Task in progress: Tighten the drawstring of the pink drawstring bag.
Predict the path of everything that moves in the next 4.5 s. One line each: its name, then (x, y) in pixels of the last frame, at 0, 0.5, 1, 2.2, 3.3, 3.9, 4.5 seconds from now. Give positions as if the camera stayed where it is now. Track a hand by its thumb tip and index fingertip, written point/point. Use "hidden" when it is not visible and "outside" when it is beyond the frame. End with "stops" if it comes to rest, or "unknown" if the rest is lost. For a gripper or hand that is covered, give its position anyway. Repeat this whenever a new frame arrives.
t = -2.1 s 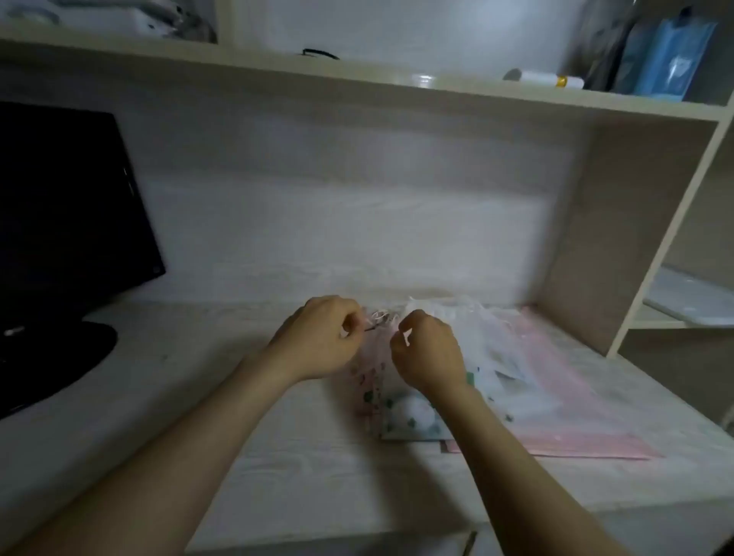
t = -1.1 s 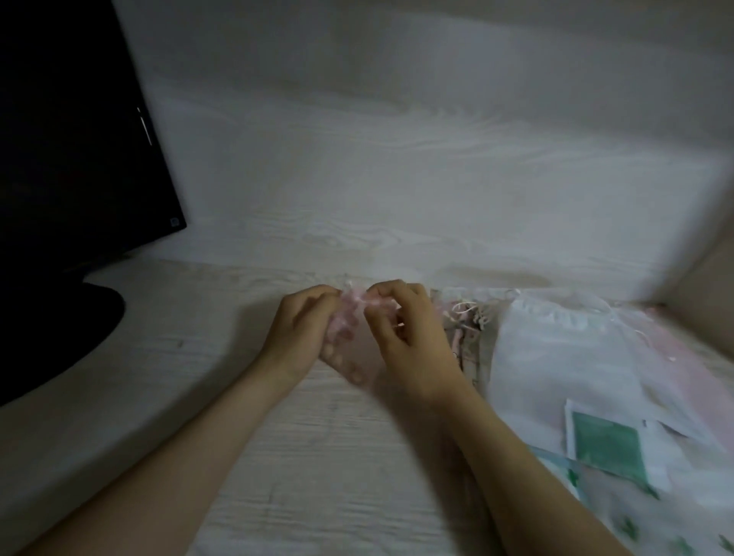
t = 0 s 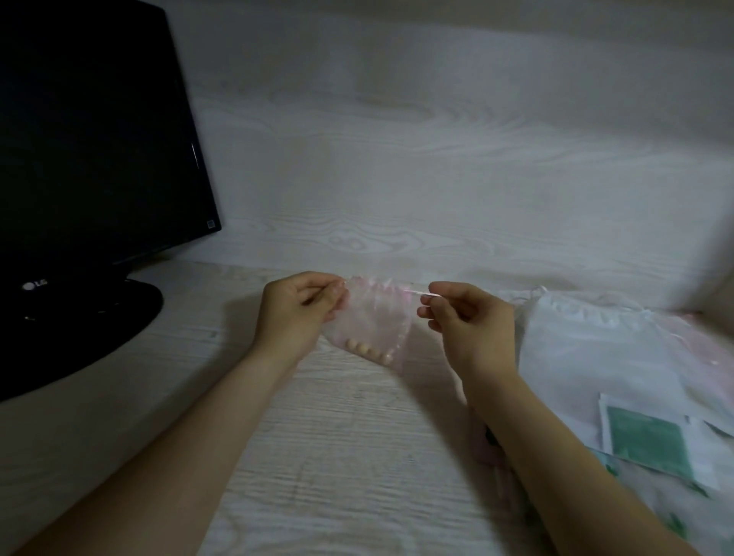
small pink drawstring bag: (372, 321) (372, 322) (365, 338) (383, 356) (379, 362) (377, 383) (381, 381)
left hand: (335, 289)/(341, 286) (302, 291)/(329, 287) (304, 285)/(303, 280) (392, 296)/(399, 313) (371, 316)/(368, 334) (388, 326)/(391, 353) (383, 321)/(379, 339)
right hand: (440, 302)/(433, 292) (432, 302)/(435, 281) (442, 302)/(448, 282) (396, 293)/(388, 304) (402, 319)/(395, 333) (393, 302)/(388, 330) (375, 324)/(390, 314)

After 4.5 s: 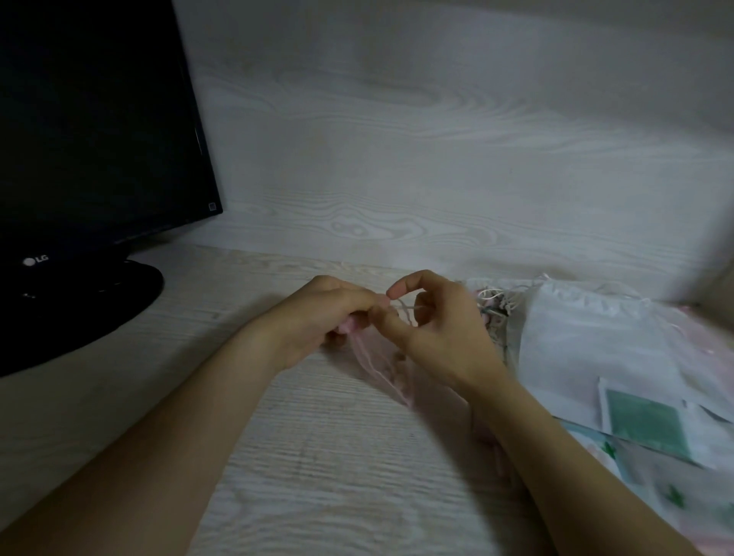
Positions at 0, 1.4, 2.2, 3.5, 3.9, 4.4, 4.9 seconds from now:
small pink drawstring bag: (384, 362) (379, 347) (390, 346) (380, 348) (393, 348) (395, 350) (388, 360)
left hand: (386, 304)/(381, 323) (374, 298)/(374, 276) (396, 311)/(395, 300) (352, 271)/(344, 284) (387, 310)/(370, 325) (377, 287)/(369, 306) (372, 290)/(383, 304)
right hand: (379, 305)/(394, 296) (397, 303)/(389, 309) (405, 302)/(394, 303) (401, 312)/(396, 323) (408, 305)/(404, 317) (398, 300)/(399, 316) (395, 296)/(387, 297)

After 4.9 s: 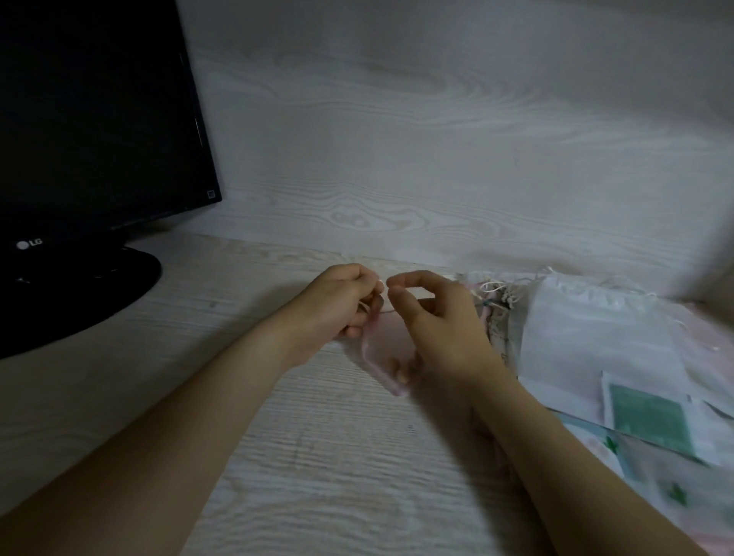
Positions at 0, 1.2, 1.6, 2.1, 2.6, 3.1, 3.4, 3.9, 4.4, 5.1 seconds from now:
small pink drawstring bag: (388, 351) (399, 361) (399, 356) (394, 352) (402, 365) (399, 364) (409, 363) (408, 356) (394, 336) (413, 343)
left hand: (373, 280)/(383, 294) (389, 292)/(388, 308) (391, 286)/(387, 303) (389, 301)/(392, 304) (395, 328)/(396, 333) (393, 312)/(404, 320) (395, 312)/(401, 318) (398, 311)/(406, 309) (401, 308)/(401, 299) (394, 295)/(408, 290)
right hand: (395, 286)/(388, 287) (390, 293)/(399, 303) (403, 288)/(399, 302) (406, 293)/(402, 301) (417, 285)/(421, 276) (399, 314)/(400, 300) (399, 312)/(393, 315) (417, 318)/(393, 313) (418, 309)/(400, 310) (410, 303)/(407, 311)

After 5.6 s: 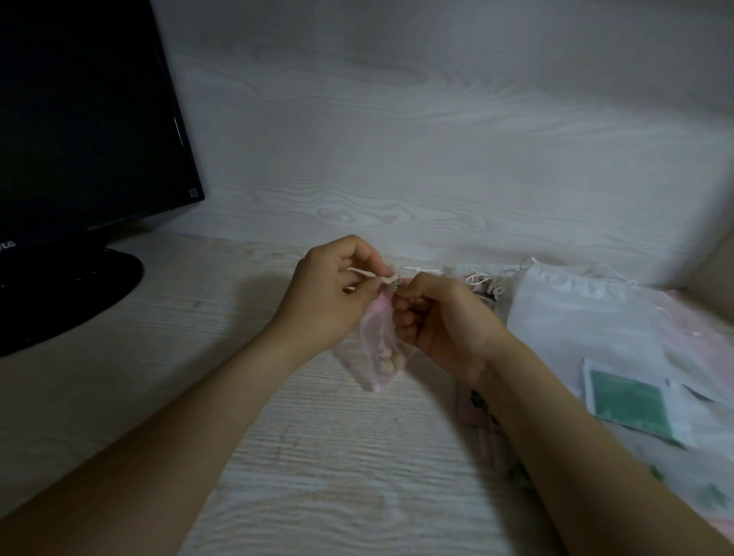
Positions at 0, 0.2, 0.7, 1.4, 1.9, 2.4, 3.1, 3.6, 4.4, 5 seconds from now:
small pink drawstring bag: (381, 343) (385, 343) (380, 340) (367, 339) (366, 343) (369, 338) (386, 351) (382, 344) (372, 325) (383, 335)
left hand: (371, 286)/(377, 277) (379, 282)/(385, 283) (381, 282)/(390, 284) (381, 281)/(390, 280) (377, 289)/(390, 288) (374, 290)/(380, 282) (393, 291)/(390, 290) (376, 272)/(378, 282) (342, 248)/(338, 237) (354, 248)/(361, 259)
right hand: (397, 296)/(404, 301) (401, 295)/(410, 298) (401, 298)/(409, 299) (399, 297)/(404, 297) (400, 292)/(389, 294) (404, 287)/(395, 286) (400, 292)/(392, 289) (396, 289)/(390, 292) stops

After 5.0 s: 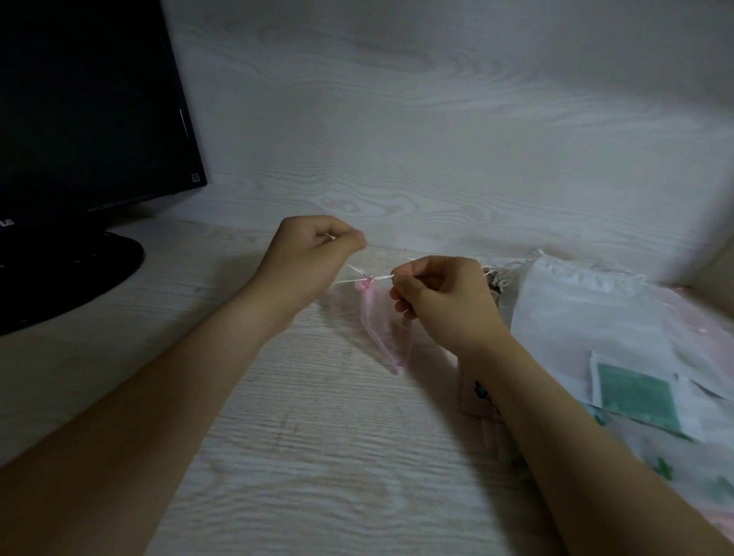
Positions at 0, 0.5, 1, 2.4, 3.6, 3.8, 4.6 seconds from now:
small pink drawstring bag: (387, 323) (394, 322) (400, 320) (402, 322) (284, 236) (293, 272) (279, 246)
left hand: (359, 235)/(366, 246) (385, 263)/(387, 266) (376, 268)/(381, 274) (357, 243)/(358, 249) (300, 240)/(298, 238) (316, 277)/(312, 279) (297, 276)/(290, 269)
right hand: (404, 278)/(396, 284) (413, 275)/(402, 287) (405, 270)/(400, 277) (396, 264)/(386, 280) (367, 285)/(360, 273) (356, 298)/(346, 284) (365, 301)/(354, 291)

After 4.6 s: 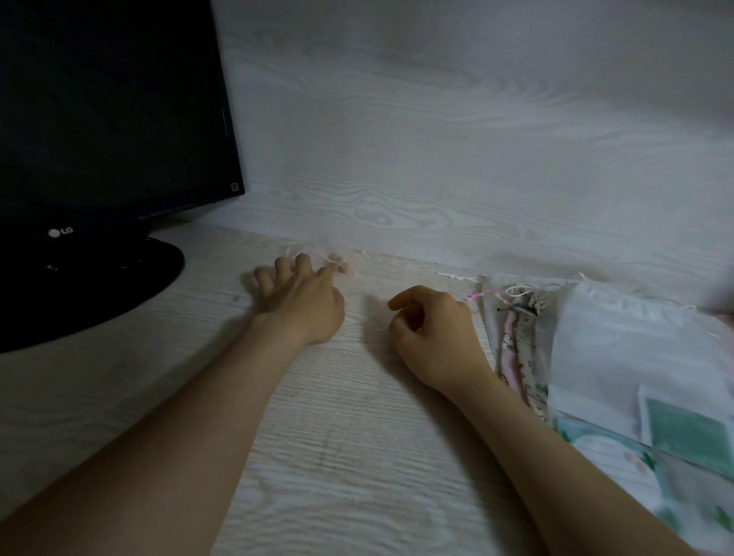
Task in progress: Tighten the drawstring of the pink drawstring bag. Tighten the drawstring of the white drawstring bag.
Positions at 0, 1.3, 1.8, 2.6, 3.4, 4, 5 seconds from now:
white drawstring bag with green packet: (635, 373) (581, 301) (419, 293) (415, 283) (408, 284) (396, 289) (424, 304)
left hand: (332, 289)/(323, 280) (431, 324)/(443, 302) (376, 291)/(388, 283) (379, 300)/(373, 298) (334, 249)/(337, 284) (306, 250)/(324, 252) (376, 310)/(399, 316)
right hand: (401, 319)/(390, 308) (522, 307)/(506, 241) (463, 309)/(446, 293) (457, 301)/(451, 283) (493, 305)/(496, 312) (514, 281)/(505, 283) (439, 348)/(417, 322)

